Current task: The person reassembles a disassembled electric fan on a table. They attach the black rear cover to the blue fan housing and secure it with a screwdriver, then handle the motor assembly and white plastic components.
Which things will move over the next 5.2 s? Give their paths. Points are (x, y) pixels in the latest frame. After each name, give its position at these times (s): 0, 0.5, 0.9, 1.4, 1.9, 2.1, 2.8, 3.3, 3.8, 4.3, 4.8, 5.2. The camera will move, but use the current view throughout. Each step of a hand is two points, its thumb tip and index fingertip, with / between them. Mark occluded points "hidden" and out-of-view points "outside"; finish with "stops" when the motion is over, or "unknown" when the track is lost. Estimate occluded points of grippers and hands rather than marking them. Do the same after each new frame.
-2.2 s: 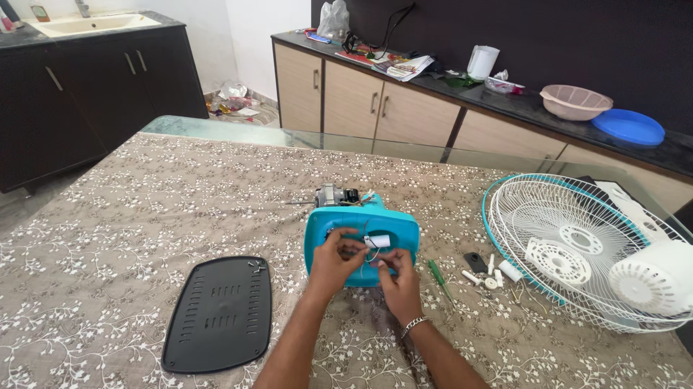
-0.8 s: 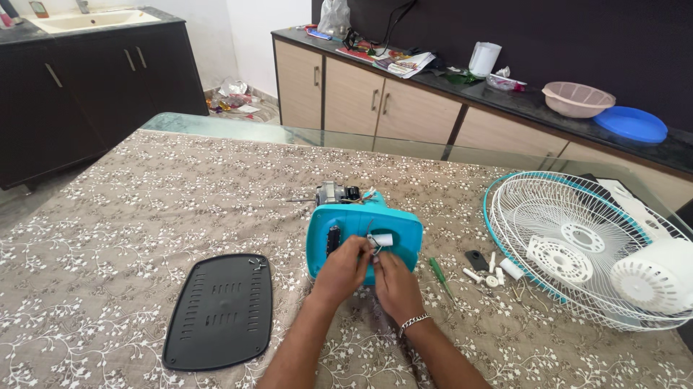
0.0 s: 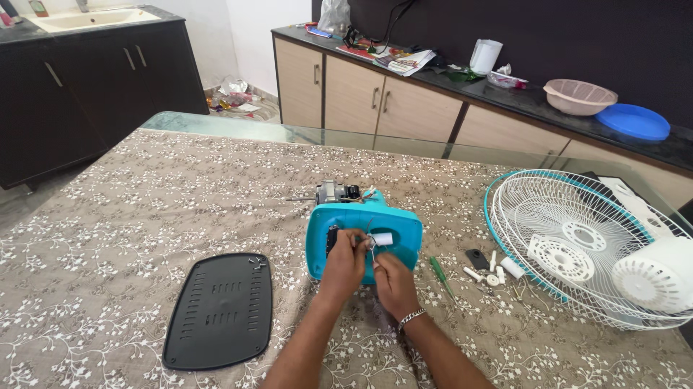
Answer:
blue fan base housing with motor: (364, 238) (364, 238) (364, 238) (364, 238) (364, 238) (364, 238) (366, 240) (387, 247) (406, 255) (392, 255) (379, 253) (376, 253)
white plastic bracket: hidden hidden hidden hidden hidden hidden hidden (329, 225) (329, 225) (318, 207) (311, 212) (311, 212)
white capacitor with wires: (381, 239) (381, 238) (380, 237) (381, 237) (381, 236) (380, 236) (382, 237) (404, 242) (423, 248) (410, 248) (395, 245) (395, 246)
left hand: (364, 242)/(357, 239) (372, 253)/(359, 242) (370, 254)/(357, 234) (368, 251)/(359, 246) (366, 248)/(360, 243) (367, 248)/(359, 243) (307, 215)/(307, 214) (332, 231)/(345, 232) (357, 247)/(342, 213) (329, 227)/(330, 219) (283, 225)/(277, 217) (218, 263)/(206, 253)
right hand: (379, 264)/(378, 266) (385, 248)/(376, 249) (385, 250)/(380, 250) (387, 248)/(382, 247) (396, 244)/(389, 245) (395, 245)/(390, 247) (415, 235)/(418, 247) (437, 231)/(428, 237) (450, 228)/(440, 246) (441, 233)/(428, 244) (431, 232)/(419, 237) (401, 258)/(406, 259)

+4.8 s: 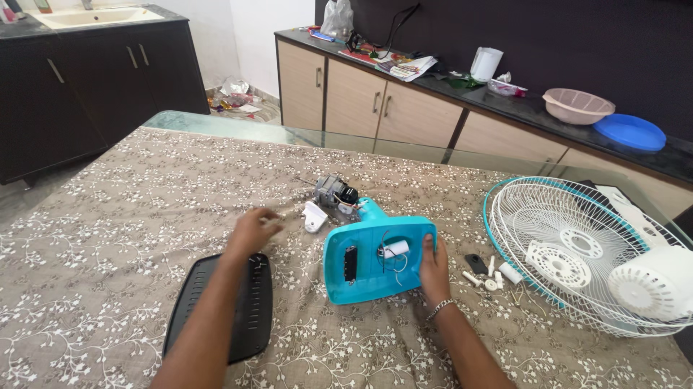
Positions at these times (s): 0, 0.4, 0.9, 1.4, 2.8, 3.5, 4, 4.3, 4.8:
blue fan base housing with motor: (379, 256) (376, 256) (372, 255) (363, 243) (370, 233) stops
black plastic cover: (236, 311) (221, 311) (223, 316) (255, 347) (296, 316) stops
bunch of small screws: (258, 264) (258, 264) (257, 266) (305, 296) (336, 304) (374, 294) stops
white capacitor with wires: (395, 249) (395, 250) (389, 250) (380, 240) stops
left hand: (284, 227)/(278, 219) (219, 264)/(207, 253) (232, 261)/(222, 252) (292, 279)/(277, 267) (333, 312)/(331, 298) (361, 296)/(360, 280) (339, 311)/(340, 298) (339, 307)/(340, 297) (368, 288)/(374, 275)
right hand: (431, 237)/(419, 241) (401, 261)/(406, 263) (350, 305)/(351, 282) (332, 284)/(343, 270) (363, 278)/(357, 275) (381, 270)/(368, 272) (389, 263)/(362, 268) (389, 264)/(362, 267) (383, 264)/(357, 267)

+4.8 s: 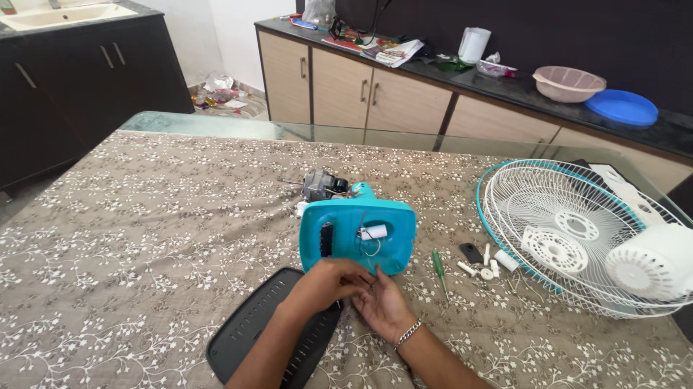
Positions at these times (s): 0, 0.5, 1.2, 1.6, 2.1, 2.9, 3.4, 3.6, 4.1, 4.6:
black plastic cover: (265, 330) (265, 330) (265, 330) (265, 330) (287, 337) (261, 334) (341, 334) (376, 270) (363, 263) (358, 260)
left hand: (363, 293)/(368, 279) (332, 317)/(335, 301) (360, 296)/(360, 285) (322, 285)/(308, 282) (285, 282)/(270, 268) (250, 255)/(255, 247) (307, 246)/(305, 237) (306, 233)/(321, 223) (309, 241)/(301, 228) (308, 235)/(299, 225)
right hand: (378, 265)/(352, 270) (381, 267)/(359, 270) (377, 272)/(358, 277) (382, 271)/(390, 292) (453, 279)/(462, 284) (406, 283)/(413, 273) (383, 271)/(369, 265) (426, 246)/(434, 229) (411, 246)/(418, 238) (406, 243)/(415, 236)

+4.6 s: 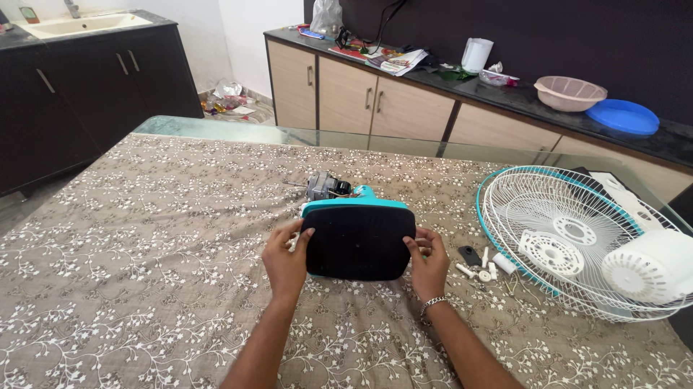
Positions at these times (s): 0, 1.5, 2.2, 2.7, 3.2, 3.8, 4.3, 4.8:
left hand: (312, 230)/(304, 219) (316, 234)/(308, 221) (308, 227)/(300, 216) (310, 223)/(312, 220) (316, 228)/(317, 222) (324, 217)/(320, 221) (331, 258)/(324, 235) (323, 229)/(313, 204)
right hand: (406, 239)/(415, 232) (412, 242)/(421, 227) (405, 241)/(414, 227) (401, 232)/(409, 218) (403, 229)/(409, 223) (398, 238)/(406, 227) (388, 272)/(404, 240) (393, 256)/(410, 238)

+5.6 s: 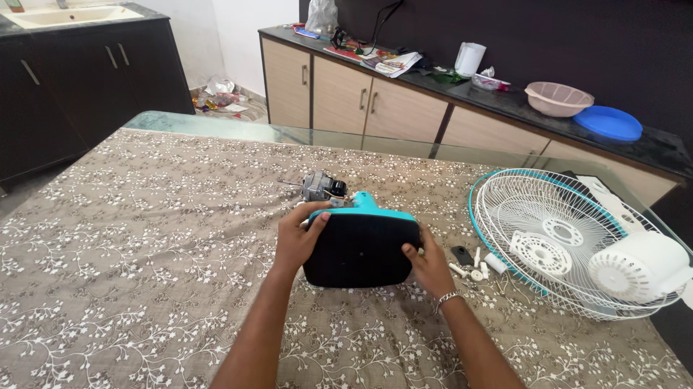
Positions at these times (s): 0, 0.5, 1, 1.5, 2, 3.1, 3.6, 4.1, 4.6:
blue fan base housing with motor: (364, 209) (362, 211) (361, 210) (359, 209) (362, 210) (367, 209) (327, 213) (320, 215) (321, 212)
left hand: (327, 213)/(327, 204) (341, 215)/(331, 208) (324, 216)/(318, 218) (321, 220)/(315, 213) (323, 221)/(321, 214) (358, 216)/(342, 177) (408, 240)/(411, 214) stops
right hand: (404, 245)/(412, 221) (405, 219)/(404, 212) (407, 230)/(405, 226) (398, 236)/(408, 213) (403, 225)/(407, 212) (446, 272)/(447, 267) (441, 280)/(441, 279) (423, 229)/(423, 223) (411, 238)/(414, 232)

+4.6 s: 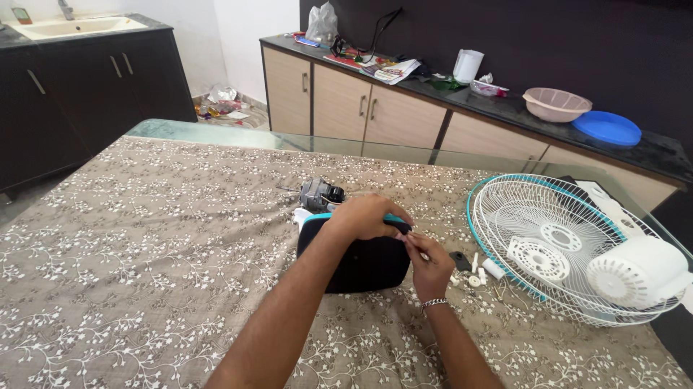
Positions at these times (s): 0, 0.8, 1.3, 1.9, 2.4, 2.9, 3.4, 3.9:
green screwdriver: (422, 274) (422, 274) (422, 274) (421, 266) (447, 247) (426, 260) (421, 262) (417, 246)
right hand: (409, 242)/(411, 236) (406, 236)/(408, 231) (420, 246)/(424, 246) (412, 274)/(426, 268) (439, 248)/(446, 243) (414, 259)/(428, 253) (410, 261)/(422, 255) (420, 259)/(423, 246)

